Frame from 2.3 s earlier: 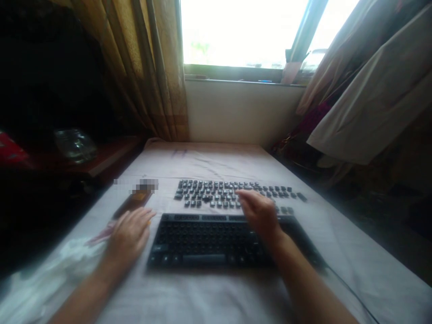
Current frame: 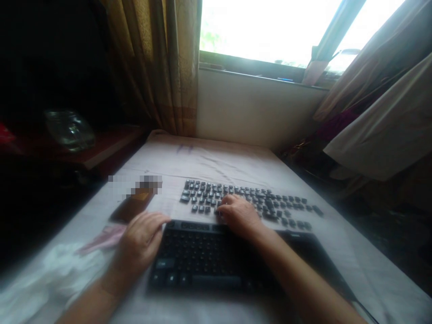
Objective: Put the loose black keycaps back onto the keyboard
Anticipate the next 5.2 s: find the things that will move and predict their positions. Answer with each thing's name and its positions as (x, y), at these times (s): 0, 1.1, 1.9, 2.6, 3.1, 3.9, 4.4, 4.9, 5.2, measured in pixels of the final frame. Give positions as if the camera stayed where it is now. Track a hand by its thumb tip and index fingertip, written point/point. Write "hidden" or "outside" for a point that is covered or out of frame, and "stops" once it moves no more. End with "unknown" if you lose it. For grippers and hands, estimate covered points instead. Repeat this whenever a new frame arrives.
black keycap: (194, 209) (196, 208) (190, 252) (179, 269) (179, 266) (179, 266) (184, 264) (180, 264) (179, 262)
left hand: (158, 226)/(169, 219) (159, 227)/(170, 220) (164, 253)/(170, 248) (164, 267)/(170, 264) (166, 267)/(171, 271) (166, 275)/(180, 273) (164, 276)/(182, 267) stops
right hand: (223, 211)/(217, 214) (195, 211)/(197, 209) (193, 252)/(191, 246) (184, 274)/(182, 268) (186, 269)/(180, 266) (186, 268)/(184, 269) (192, 267)/(185, 265) stops

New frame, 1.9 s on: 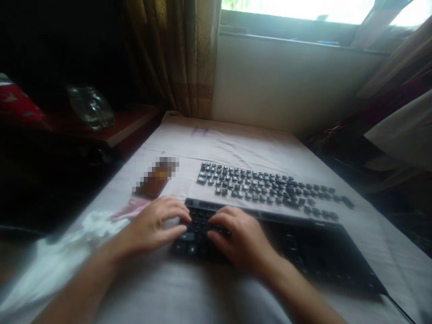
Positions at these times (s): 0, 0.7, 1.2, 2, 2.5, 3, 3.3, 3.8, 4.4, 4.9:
black keycap: (208, 229) (197, 242) (197, 240) (197, 239) (202, 237) (199, 236) stops
left hand: (184, 227)/(189, 223) (183, 239)/(189, 237) (186, 239)/(191, 243) (187, 246)/(199, 246) (185, 247)/(200, 241) (185, 249)/(199, 241) (185, 247)/(199, 242) (185, 246)/(198, 242) (187, 248)/(199, 242) (190, 247)/(198, 243)
right hand: (211, 229)/(209, 223) (203, 247)/(200, 242) (204, 243)/(199, 240) (205, 243)/(202, 243) (211, 242)/(204, 240) (210, 242)/(201, 241) (211, 242)/(201, 240) (211, 241)/(201, 240) (210, 241)/(202, 239) (210, 241)/(202, 243)

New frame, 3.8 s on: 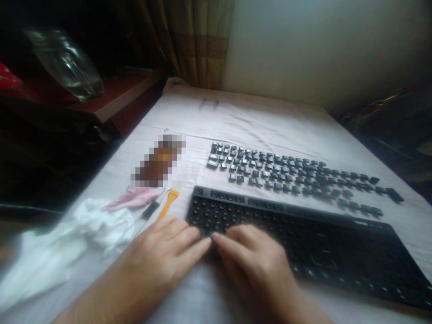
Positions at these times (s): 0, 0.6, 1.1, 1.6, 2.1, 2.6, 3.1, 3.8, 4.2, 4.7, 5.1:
black keycap: (233, 177) (233, 177) (233, 177) (233, 177) (233, 177) (233, 177) (233, 177) (233, 177) (234, 175) (251, 229) (248, 240)
left hand: (195, 250)/(210, 241) (198, 255)/(211, 241) (202, 253)/(210, 242) (203, 251)/(210, 240) (197, 243)/(207, 238) (187, 235)/(199, 229) (182, 212)/(187, 215) (197, 190)/(201, 191) (195, 190)/(201, 183) (209, 197)/(215, 190) (225, 239)/(232, 232)
right hand: (227, 242)/(214, 238) (226, 242)/(215, 238) (226, 242)/(215, 241) (226, 242)/(215, 241) (226, 243)/(215, 241) (226, 243)/(215, 240) (228, 244)/(214, 244) (241, 177)/(237, 177) (232, 177)/(232, 177) (252, 230)/(248, 225) (252, 242)/(248, 238)

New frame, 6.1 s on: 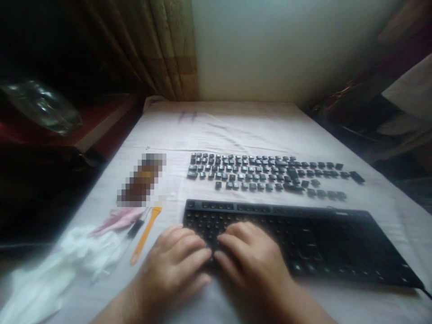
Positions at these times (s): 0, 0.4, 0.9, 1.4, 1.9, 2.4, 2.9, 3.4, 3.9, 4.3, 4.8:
left hand: (207, 270)/(211, 254) (205, 271)/(214, 253) (207, 269)/(214, 254) (207, 266)/(214, 254) (207, 266)/(214, 255) (208, 266)/(214, 255) (208, 265)/(215, 255) (207, 263)/(214, 254) stops
right hand: (223, 244)/(220, 243) (220, 245)/(219, 246) (221, 245)/(215, 242) (222, 244)/(217, 242) (227, 249)/(219, 249) (226, 250)/(218, 250) (234, 247)/(225, 249) (228, 259)/(230, 267) (227, 257)/(227, 261) (247, 227)/(244, 235) (241, 198)/(236, 200)

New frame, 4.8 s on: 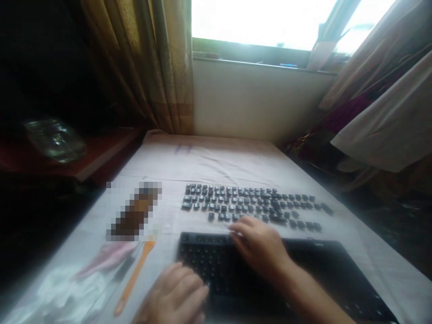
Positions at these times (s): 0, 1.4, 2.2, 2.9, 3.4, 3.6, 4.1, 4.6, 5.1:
black keycap: (211, 217) (223, 283) (221, 286) (221, 284) (221, 284) (221, 285) stops
left hand: (201, 304)/(208, 292) (205, 311)/(213, 296) (210, 314)/(219, 295) (208, 312)/(219, 295) (211, 311)/(219, 294) (210, 310)/(219, 293) (209, 307)/(218, 294) stops
right hand: (233, 231)/(229, 232) (227, 287)/(223, 281) (224, 288)/(220, 284) (226, 285)/(223, 288) (231, 287)/(221, 283) (233, 289)/(222, 288) (231, 292)/(221, 295) stops

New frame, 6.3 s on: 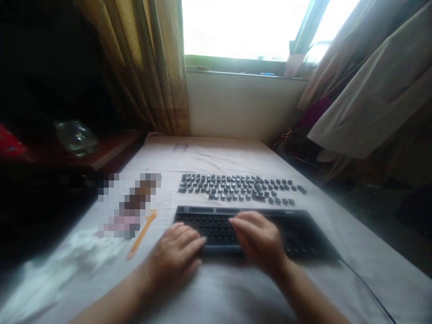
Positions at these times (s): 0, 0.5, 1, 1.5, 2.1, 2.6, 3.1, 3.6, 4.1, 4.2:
black keycap: (212, 196) (212, 196) (214, 195) (216, 197) (217, 238) stops
left hand: (199, 254)/(206, 241) (195, 226)/(198, 227) (193, 225)/(195, 227) (194, 226)/(196, 228) (205, 251)/(212, 246) (206, 250)/(214, 243) stops
right hand: (239, 225)/(230, 223) (222, 195)/(220, 199) (212, 196)/(214, 197) (214, 199)/(214, 197) (218, 241)/(218, 238) (218, 240)/(215, 237) (218, 239)/(215, 239) (219, 238)/(215, 239) (218, 239)/(217, 242) (218, 239)/(217, 242)

